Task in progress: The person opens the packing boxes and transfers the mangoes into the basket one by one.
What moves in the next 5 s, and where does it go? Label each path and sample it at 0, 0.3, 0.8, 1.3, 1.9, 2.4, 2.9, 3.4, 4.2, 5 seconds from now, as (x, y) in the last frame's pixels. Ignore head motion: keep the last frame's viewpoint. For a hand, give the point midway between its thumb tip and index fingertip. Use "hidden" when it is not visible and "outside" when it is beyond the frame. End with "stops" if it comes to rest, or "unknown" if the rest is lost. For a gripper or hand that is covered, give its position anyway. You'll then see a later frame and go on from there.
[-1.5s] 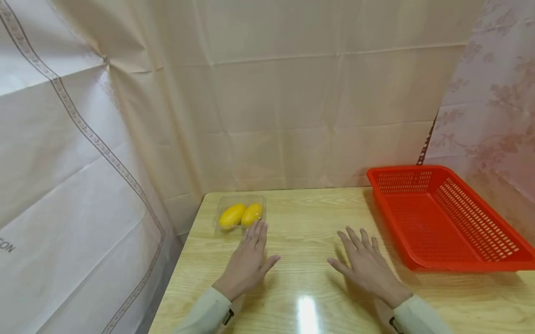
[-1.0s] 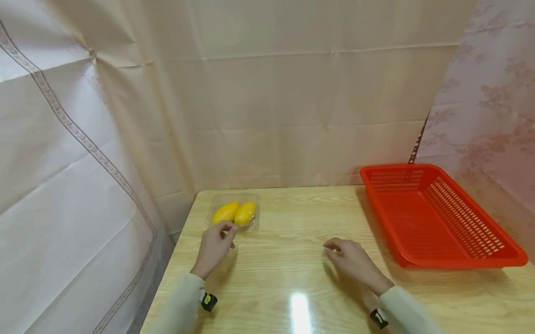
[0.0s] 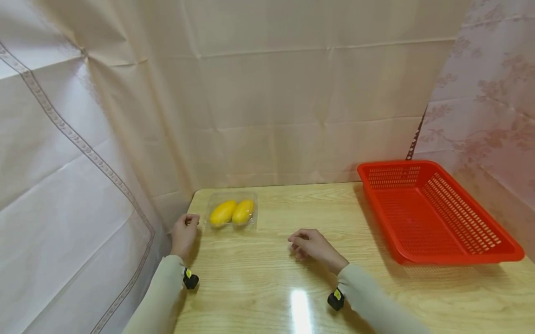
clear plastic clamshell box: (232, 211) (232, 211) (232, 211) (232, 211) (232, 211) (232, 211) (244, 212) (271, 231) (293, 257) (292, 258)
yellow mango: (243, 212) (243, 212) (243, 212) (243, 212) (243, 212) (244, 211) (256, 213) (284, 229) (307, 257) (306, 258)
yellow mango: (223, 213) (223, 213) (223, 213) (222, 213) (222, 213) (223, 214) (234, 216) (260, 235) (280, 259) (280, 260)
left hand: (198, 216) (199, 214) (203, 213) (208, 205) (210, 205) (210, 205) (219, 206) (242, 226) (261, 249) (261, 248)
right hand: (291, 239) (280, 237) (265, 232) (257, 224) (254, 221) (256, 219) (271, 222) (303, 241) (329, 274) (327, 275)

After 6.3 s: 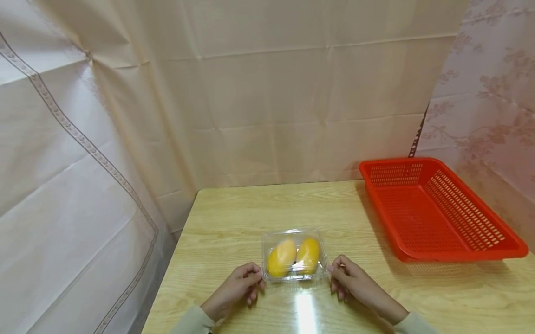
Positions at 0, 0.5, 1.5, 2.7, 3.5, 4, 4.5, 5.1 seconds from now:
right hand: (331, 271) (329, 271) (286, 273) (276, 273) (280, 271) (281, 272) (280, 271) (282, 264)

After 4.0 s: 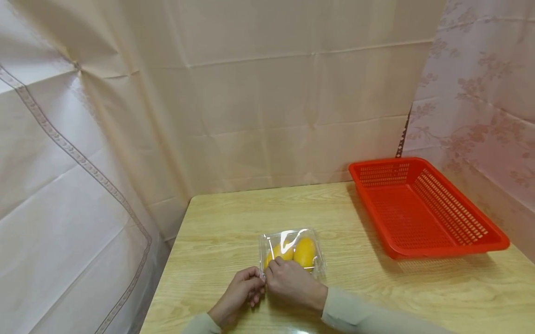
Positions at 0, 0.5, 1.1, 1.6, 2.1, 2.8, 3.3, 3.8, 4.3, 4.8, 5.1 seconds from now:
clear plastic clamshell box: (292, 255) (292, 255) (291, 252) (291, 250) (293, 249) (283, 250) (283, 248) stops
yellow mango: (304, 253) (304, 253) (304, 250) (305, 249) (308, 248) (297, 245) (295, 247) (297, 247) (298, 250) (300, 253) (300, 254)
left hand: (265, 281) (266, 282) (266, 275) (265, 272) (267, 269) (260, 271) stops
right hand: (276, 275) (275, 274) (276, 267) (279, 267) (285, 263) (291, 258) (305, 260) (304, 259) (308, 241) (306, 224) (312, 214)

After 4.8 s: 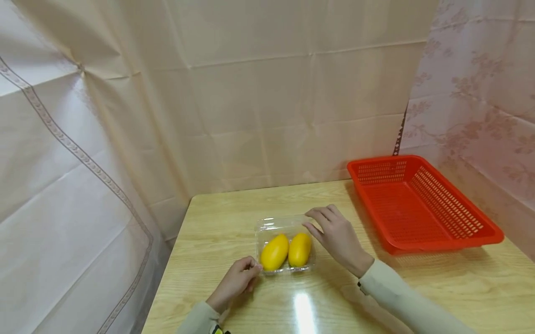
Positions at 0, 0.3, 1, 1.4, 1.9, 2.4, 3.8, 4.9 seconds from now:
right hand: (305, 220) (311, 210) (312, 214) (311, 218) (311, 224) (314, 223) (302, 250) (299, 254)

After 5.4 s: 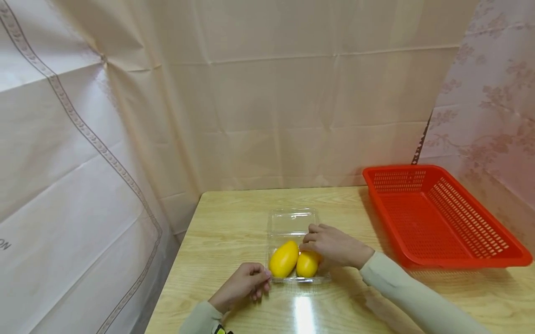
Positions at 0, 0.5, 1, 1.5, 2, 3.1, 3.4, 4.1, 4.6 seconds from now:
yellow mango: (308, 261) (308, 260) (307, 259) (307, 256) (306, 252) (308, 249) (308, 248) (310, 244) (316, 240)
right hand: (308, 262) (309, 261) (308, 258) (308, 257) (308, 254) (310, 249) (309, 247) (312, 245) (318, 240)

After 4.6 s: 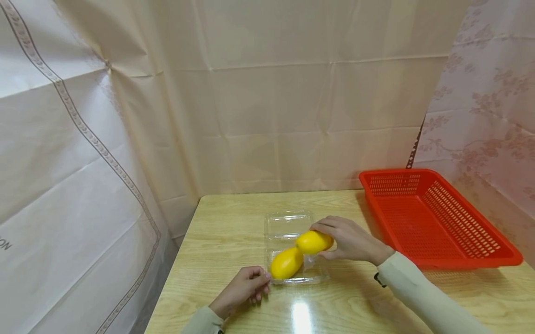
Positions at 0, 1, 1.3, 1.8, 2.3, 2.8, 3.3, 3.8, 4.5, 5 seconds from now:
yellow mango: (314, 242) (328, 239) (333, 237) (342, 234) (353, 225) (361, 223) (371, 223) (381, 221) (399, 222) (408, 222)
right hand: (316, 242) (330, 239) (335, 237) (343, 234) (355, 227) (363, 225) (373, 225) (383, 224) (400, 225) (409, 226)

